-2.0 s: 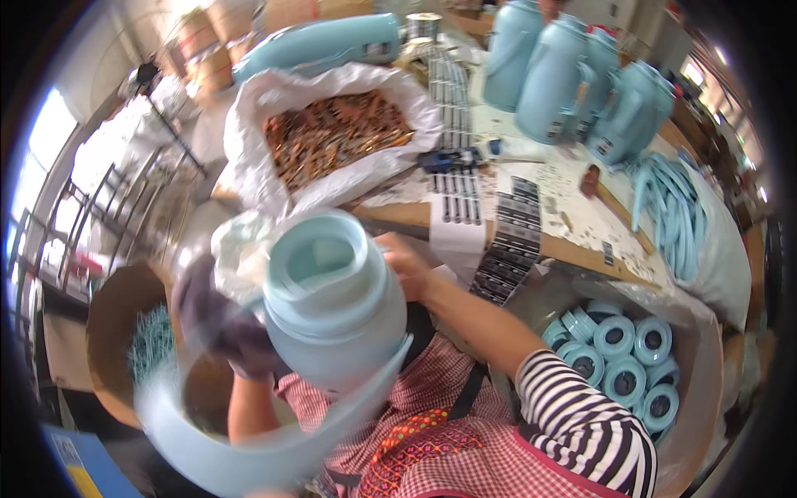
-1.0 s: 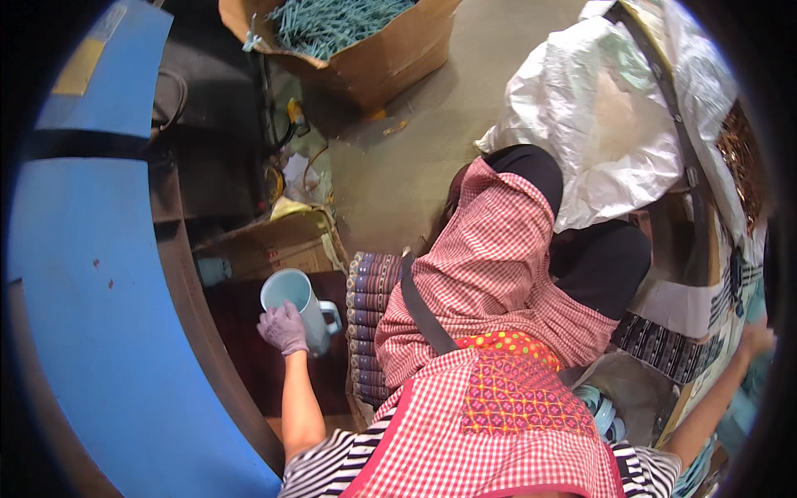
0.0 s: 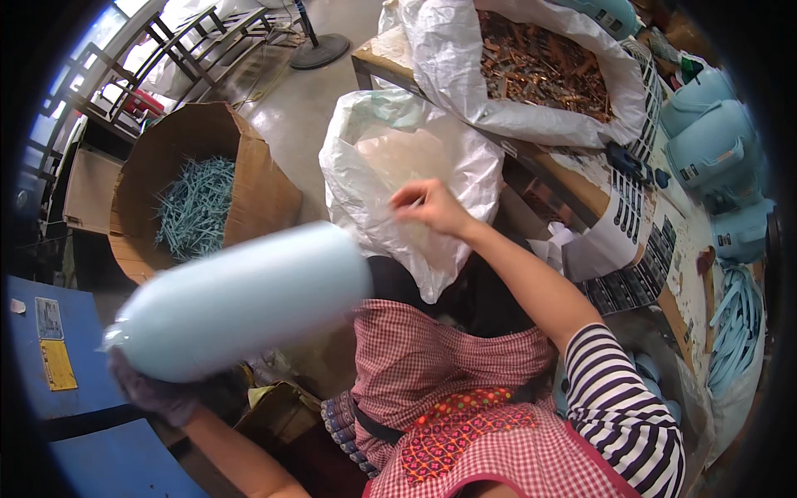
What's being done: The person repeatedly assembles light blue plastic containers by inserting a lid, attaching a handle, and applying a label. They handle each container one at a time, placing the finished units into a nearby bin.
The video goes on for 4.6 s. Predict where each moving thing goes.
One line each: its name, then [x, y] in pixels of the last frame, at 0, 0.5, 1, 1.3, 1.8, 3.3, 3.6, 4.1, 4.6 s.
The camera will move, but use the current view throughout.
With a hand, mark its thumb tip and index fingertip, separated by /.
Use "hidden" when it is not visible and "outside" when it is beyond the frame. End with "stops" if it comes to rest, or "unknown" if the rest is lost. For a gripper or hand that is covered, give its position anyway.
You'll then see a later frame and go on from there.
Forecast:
light blue thermos shell: [243, 303] [107, 368] [477, 411] [498, 399] [520, 386] [457, 326] [462, 321] [475, 364] [477, 361]
translucent white gasket ring: hidden [401, 171] [473, 393] [475, 378] hidden hidden hidden hidden hidden
copper trim strip: hidden hidden hidden hidden hidden [431, 379] [444, 362] hidden hidden
left hand: [134, 341]/[133, 323] [111, 343]/[79, 350] [461, 431]/[432, 422] [486, 432]/[478, 411] [338, 479]/[353, 315] [447, 397]/[413, 361] [436, 380]/[424, 357] [434, 332]/[437, 311] [432, 323]/[435, 305]
right hand: [398, 218]/[388, 205] [406, 183]/[405, 178] [548, 422]/[552, 409] [526, 427]/[534, 401] [540, 71]/[537, 71] [455, 393]/[450, 380] [468, 380]/[468, 359] [538, 87]/[532, 81] [547, 86]/[541, 78]

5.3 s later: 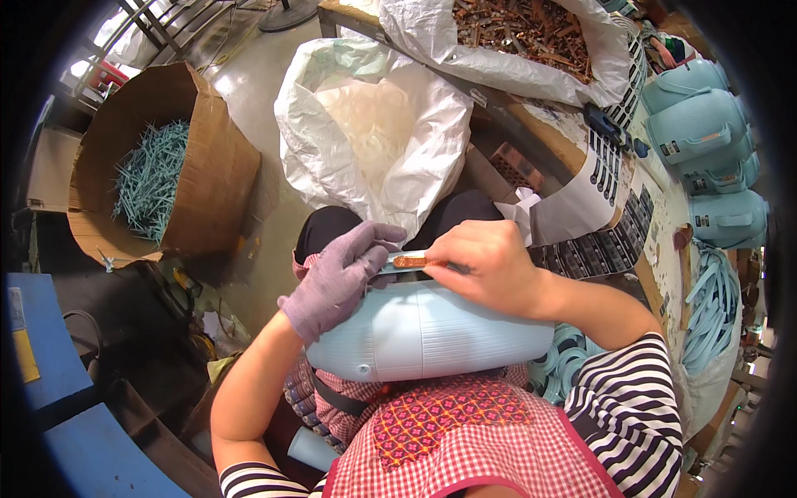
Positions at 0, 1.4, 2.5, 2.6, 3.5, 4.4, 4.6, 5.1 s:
light blue thermos shell: [426, 330] [598, 269] [491, 257] [462, 261] [415, 266] [416, 258] [421, 255] [423, 259]
wooden-handled mallet: [684, 258] [678, 218] [668, 207] [667, 216] [683, 251] stops
copper trim strip: [410, 261] [622, 216] [530, 179] [496, 182] hidden hidden hidden hidden
left hand: [386, 254]/[402, 240] [551, 164]/[545, 172] [442, 109]/[431, 123] [407, 97]/[394, 123] [370, 175]/[354, 158] [358, 204]/[367, 182] [366, 208]/[366, 178] [412, 255]/[364, 183]
right hand: [436, 267]/[436, 259] [666, 229]/[676, 199] [654, 214]/[658, 194] [663, 224]/[667, 206] [560, 197]/[566, 199] [442, 257]/[440, 256] [436, 256]/[435, 255] [437, 251]/[438, 254]

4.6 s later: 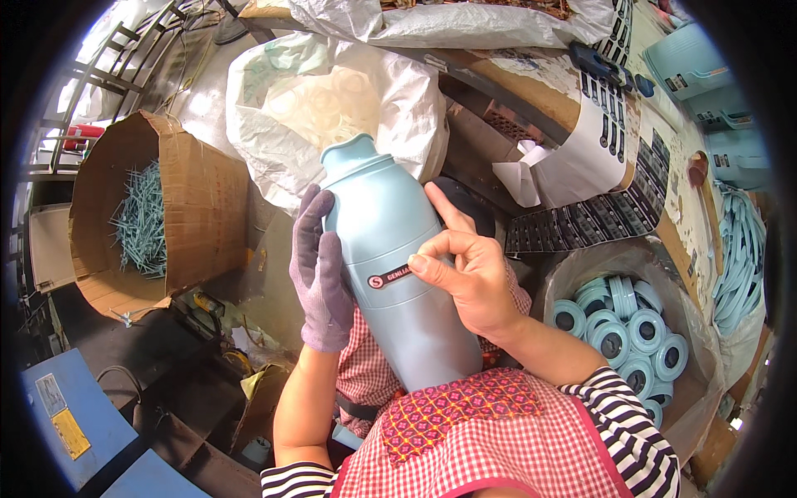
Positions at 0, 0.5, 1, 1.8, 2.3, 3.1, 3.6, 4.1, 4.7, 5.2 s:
light blue thermos shell: [398, 268] [404, 268] [415, 282] [394, 271] [397, 266] [394, 265] [337, 238] [397, 249] [476, 278] [442, 252]
copper trim strip: hidden hidden hidden hidden hidden hidden [243, 274] [299, 296] [400, 402] [380, 374]
narrow black brand sticker: [391, 275] [399, 265] [423, 258] hidden hidden hidden hidden hidden hidden hidden
black barcode label: hidden hidden hidden [645, 136] [602, 198] [443, 354] [405, 285] [459, 265] [562, 320] [561, 291]
round light blue base cap: hidden hidden hidden hidden hidden [578, 338] [566, 324] [615, 302] [695, 304] [699, 284]
left hand: [323, 235]/[324, 194] [388, 270]/[325, 199] [378, 162]/[348, 148] [326, 147]/[327, 157] [347, 141]/[341, 150] [350, 139]/[340, 147] [185, 214]/[219, 199] [246, 268]/[273, 247] [259, 334]/[220, 281] [241, 320]/[210, 263]
right hand: [412, 268]/[414, 265] [416, 259]/[420, 259] [398, 273]/[430, 187] [645, 133]/[646, 128] [592, 213]/[598, 208] [443, 350]/[459, 294] [565, 329]/[560, 322] [589, 305]/[597, 274] [621, 295]/[620, 254] [616, 266]/[607, 226]

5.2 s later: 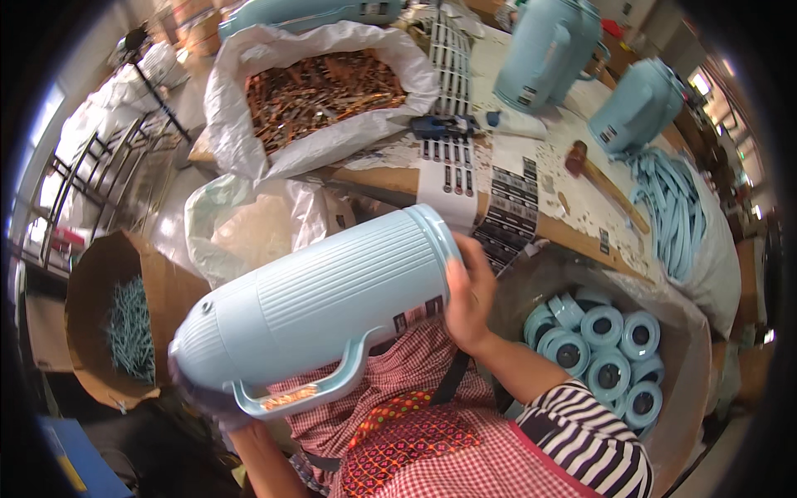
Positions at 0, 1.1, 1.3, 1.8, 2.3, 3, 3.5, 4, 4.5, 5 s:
light blue thermos shell: [311, 309] [395, 357] [408, 329] [329, 367] [333, 398] [260, 290] [504, 152] [610, 110] [555, 52] [555, 52]
light blue thermos shell: hidden hidden hidden hidden hidden hidden outside outside [219, 429] [208, 409]
curved light blue carry handle: hidden hidden hidden [599, 87] [222, 282] [78, 391] hidden hidden hidden hidden
left hand: [206, 380]/[184, 345] [218, 350]/[205, 316] [238, 389]/[204, 348] [297, 314]/[285, 246] [276, 388]/[273, 379] [158, 298]/[157, 266] [257, 495]/[257, 491] outside [201, 494]/[189, 485] [142, 455]/[135, 444]
right hand: [443, 275]/[435, 250] [422, 269]/[417, 277] [573, 173]/[574, 177] [565, 154]/[564, 160] [313, 300]/[317, 338] [363, 228]/[355, 237] unknown

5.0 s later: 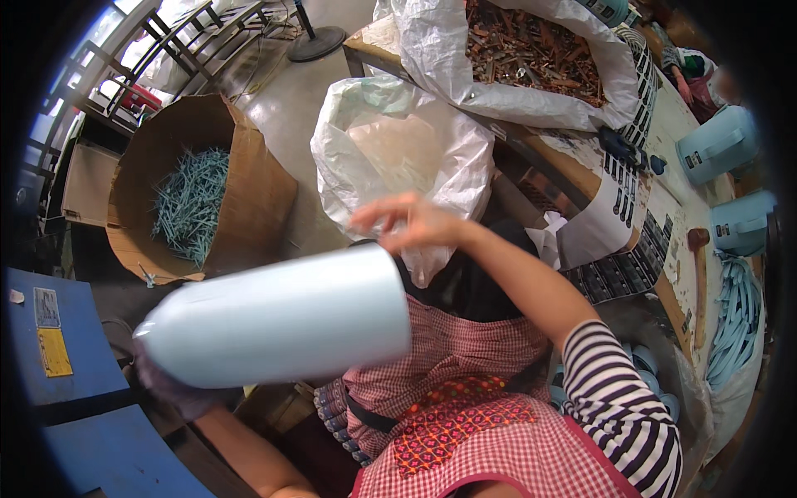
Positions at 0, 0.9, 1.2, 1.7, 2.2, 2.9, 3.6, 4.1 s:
light blue thermos shell: [276, 320] [465, 397] [496, 389] [548, 362] [477, 303] [435, 304] [443, 302] [475, 332]
translucent white gasket ring: hidden [466, 370] [481, 361] hidden hidden hidden hidden hidden
left hand: [160, 342]/[155, 326] [460, 414]/[448, 382] [488, 427]/[468, 387] [292, 456]/[310, 294] [415, 357]/[415, 323] [432, 375]/[397, 334] [420, 366]/[396, 338] [417, 297]/[417, 279]
right hand: [380, 229]/[364, 214] [550, 398]/[541, 390] [545, 419]/[547, 396] [570, 64]/[565, 61] [565, 90]/[559, 80] [493, 172]/[495, 165] [468, 352]/[462, 319] [546, 83]/[549, 77]

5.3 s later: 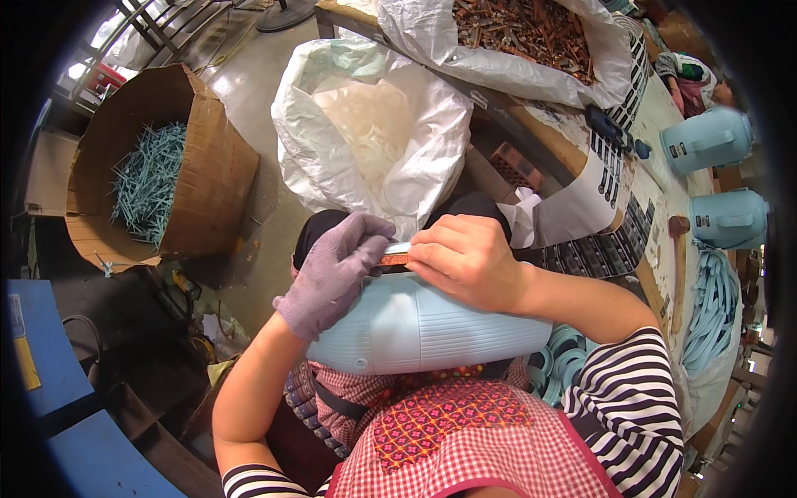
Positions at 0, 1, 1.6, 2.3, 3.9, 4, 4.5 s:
light blue thermos shell: [423, 326] [597, 269] [475, 258] [415, 275] [443, 280] [432, 282] [394, 272]
wooden-handled mallet: [679, 251] [671, 225] [683, 225] [691, 260] stops
copper trim strip: [394, 259] [621, 214] [511, 182] hidden hidden [484, 265] hidden
narrow black brand sticker: hidden hidden hidden [606, 188] [403, 299] hidden hidden
left hand: [385, 248]/[390, 236] [546, 167]/[542, 169] [398, 98]/[395, 118] [391, 148]/[367, 159] [418, 160]/[391, 159] [367, 145]/[362, 155] [370, 139]/[364, 146]
right hand: [419, 267]/[420, 255] [646, 239]/[651, 204] [669, 227]/[676, 204] [599, 178]/[604, 177] [500, 247]/[520, 207] [588, 227]/[596, 214] [645, 208]/[648, 208]

